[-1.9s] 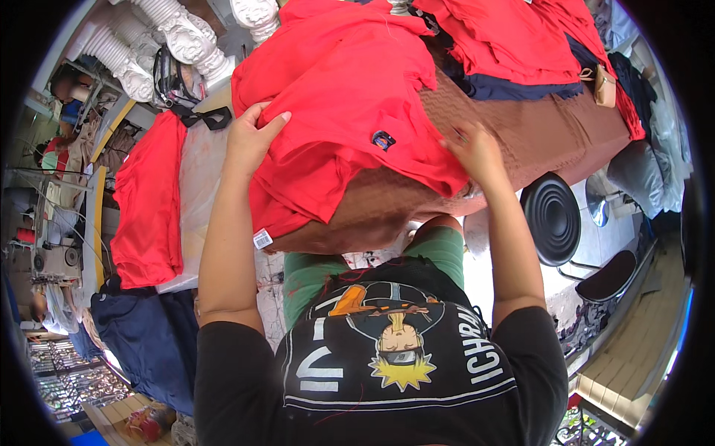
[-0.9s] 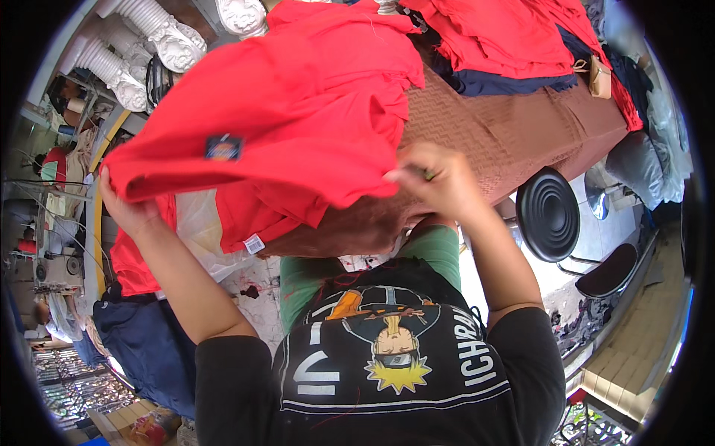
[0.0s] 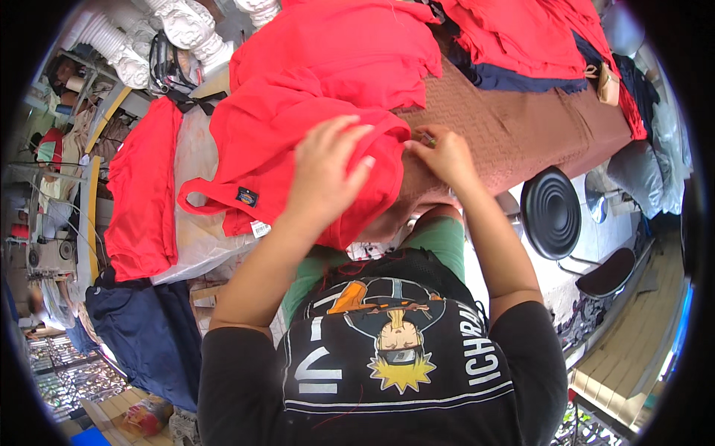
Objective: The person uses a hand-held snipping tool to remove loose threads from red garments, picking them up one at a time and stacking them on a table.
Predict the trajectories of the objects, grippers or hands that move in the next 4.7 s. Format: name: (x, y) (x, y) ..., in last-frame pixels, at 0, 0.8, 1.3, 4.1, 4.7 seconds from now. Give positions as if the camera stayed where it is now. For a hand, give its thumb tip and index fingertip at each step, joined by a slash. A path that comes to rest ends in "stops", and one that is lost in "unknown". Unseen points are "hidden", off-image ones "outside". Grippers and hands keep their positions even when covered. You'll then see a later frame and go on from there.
red sleeveless shirt: (302, 156) (289, 70) (277, 71) (313, 96) (126, 115)
thread snips: (426, 138) (413, 71) outside (540, 134) hidden
left hand: (355, 156)/(357, 123) (158, 125)/(198, 116) (95, 79)/(122, 59) (189, 197)/(190, 181) (37, 226)/(26, 203)
right hand: (414, 141)/(421, 133) (405, 31)/(409, 54) outside (516, 128)/(524, 144) outside/(521, 2)

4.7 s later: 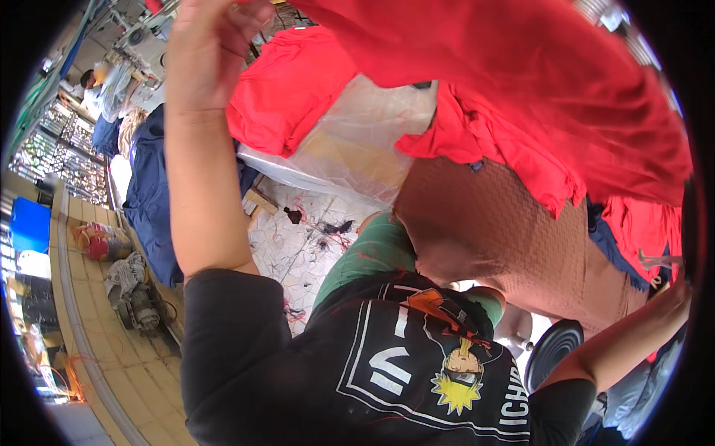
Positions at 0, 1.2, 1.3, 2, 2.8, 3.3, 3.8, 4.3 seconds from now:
red sleeveless shirt: (525, 72) (326, 59) stops
red sleeveless shirt: (503, 145) (503, 145) (503, 145) (535, 120) (519, 138) (601, 61) (510, 158) (530, 157)
thread snips: hidden (544, 418) (548, 390) (529, 219) (590, 173) (592, 212) (589, 250) (579, 194)
left hand: outside (271, 326)/(320, 317) (250, 385)/(299, 395) (504, 114)/(499, 98) (476, 99)/(460, 91) outside (436, 117)/(435, 116) (521, 201)/(536, 152)
right hand: (662, 201)/(657, 208) (535, 432)/(487, 423) outside (522, 225)/(520, 216) (583, 155)/(577, 160) unknown

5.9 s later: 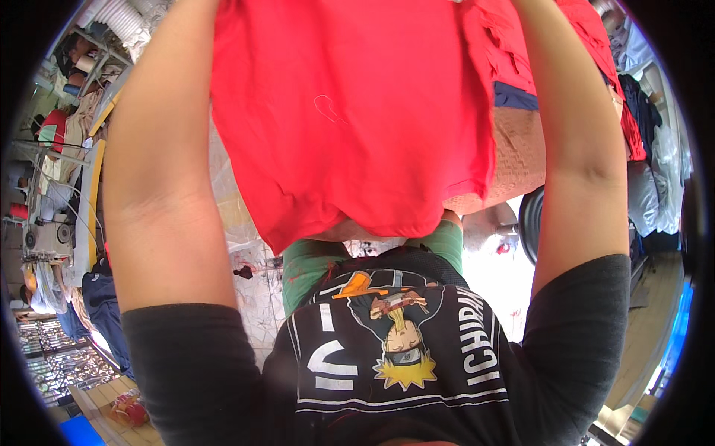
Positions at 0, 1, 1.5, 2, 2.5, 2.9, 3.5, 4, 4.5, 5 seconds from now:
red sleeveless shirt: (352, 111) (385, 131) (363, 133) (356, 137) (356, 134) (354, 138) (352, 137) (351, 138) (350, 136) (355, 133)
thread snips: hidden (449, 186) (455, 195) (441, 186) (446, 174) (419, 175) (419, 175) (412, 177) (410, 176) (452, 183)
left hand: outside (425, 187)/(422, 185) (276, 152)/(275, 144) (396, 190)/(412, 182) (375, 187)/(376, 179) (400, 189)/(398, 173) (395, 169)/(391, 169) (394, 164)/(392, 168) (397, 186)/(393, 189) (365, 163)/(371, 155)
right hand: outside (444, 193)/(448, 172) (455, 196)/(452, 178) (439, 189)/(433, 179) (436, 180)/(438, 162) (414, 177)/(416, 170) (415, 178)/(415, 172) (409, 179)/(409, 172) (411, 180)/(413, 172) (436, 184)/(438, 174)

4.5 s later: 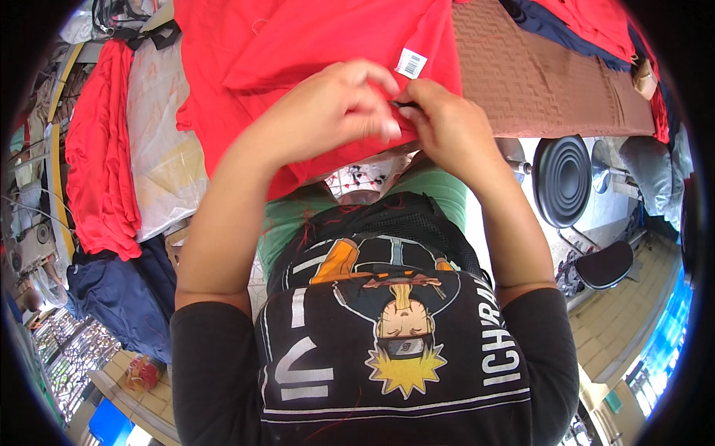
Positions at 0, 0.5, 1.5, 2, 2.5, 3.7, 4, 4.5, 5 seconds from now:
red sleeveless shirt: (313, 50) (319, 45) (323, 49) (321, 45) (316, 49) (313, 50) (318, 48) (306, 70) (307, 52)
thread snips: (407, 105) (467, 119) (472, 93) (430, 82) (420, 96) (409, 88) (443, 76) (452, 68) (488, 66)
left hand: (385, 126)/(379, 127) (337, 87)/(347, 74) (365, 122)/(362, 119) (390, 90)/(387, 76) (380, 73)/(379, 74) (374, 64)/(376, 70) (337, 147)/(335, 135) (262, 236)/(252, 228) (249, 166)/(236, 150)
right hand: (408, 111)/(411, 99) (444, 118)/(448, 104) (450, 87)/(453, 92) (423, 87)/(426, 70) (419, 99)/(416, 89) (410, 92)/(409, 82) (433, 79)/(432, 68) (440, 78)/(443, 55) (469, 72)/(465, 55)

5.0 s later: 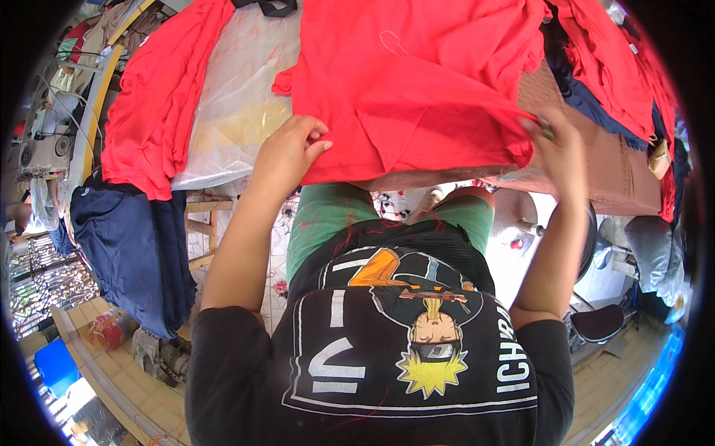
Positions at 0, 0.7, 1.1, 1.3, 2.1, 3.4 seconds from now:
red sleeveless shirt: (413, 72) (430, 79) stops
thread snips: (543, 128) (584, 129) (565, 106) (548, 102) (400, 109) (362, 138)
left hand: (329, 147)/(321, 129) (412, 62)/(407, 56) (200, 199)/(198, 202) (214, 301)/(211, 303) (319, 113)/(311, 109) (321, 151)/(319, 148)
right hand: (529, 129)/(528, 116) (575, 123)/(572, 111) (550, 99)/(548, 85) (527, 94)/(525, 80) (390, 111)/(390, 95) (363, 145)/(353, 131)

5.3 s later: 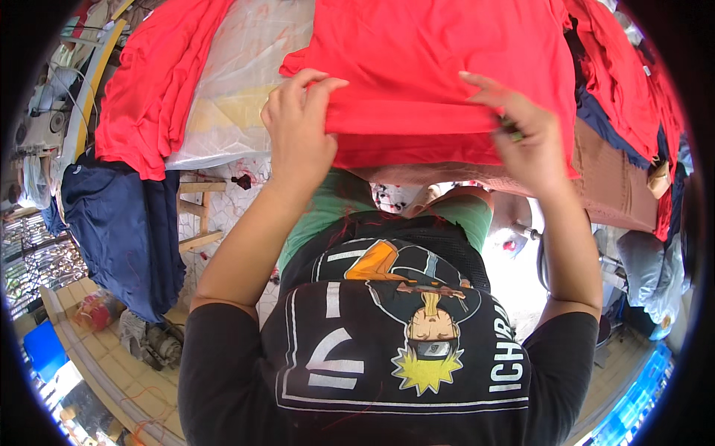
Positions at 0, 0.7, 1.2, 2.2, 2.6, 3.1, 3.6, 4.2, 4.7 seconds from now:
red sleeveless shirt: (447, 67) (437, 52) (438, 55) (444, 51) (441, 55) (441, 60) (441, 51) (449, 69) (450, 60)
thread snips: (509, 127) (475, 65) (391, 104) (406, 90) (400, 109) (391, 126) (420, 92) (471, 152) (469, 149)
left hand: (321, 117)/(338, 87) (346, 107)/(355, 95) (354, 101)/(354, 96) (375, 100)/(363, 84) (354, 128)/(353, 121) (358, 140)/(355, 133) (257, 128)/(243, 105) (330, 160)/(324, 159) (314, 72)/(304, 55)
right hand: (477, 130)/(465, 105) (453, 65)/(466, 48) (387, 108)/(388, 98) (389, 93)/(396, 86) (388, 115)/(392, 100) (390, 136)/(391, 121) (398, 98)/(401, 84) (456, 144)/(451, 125) (455, 142)/(452, 125)

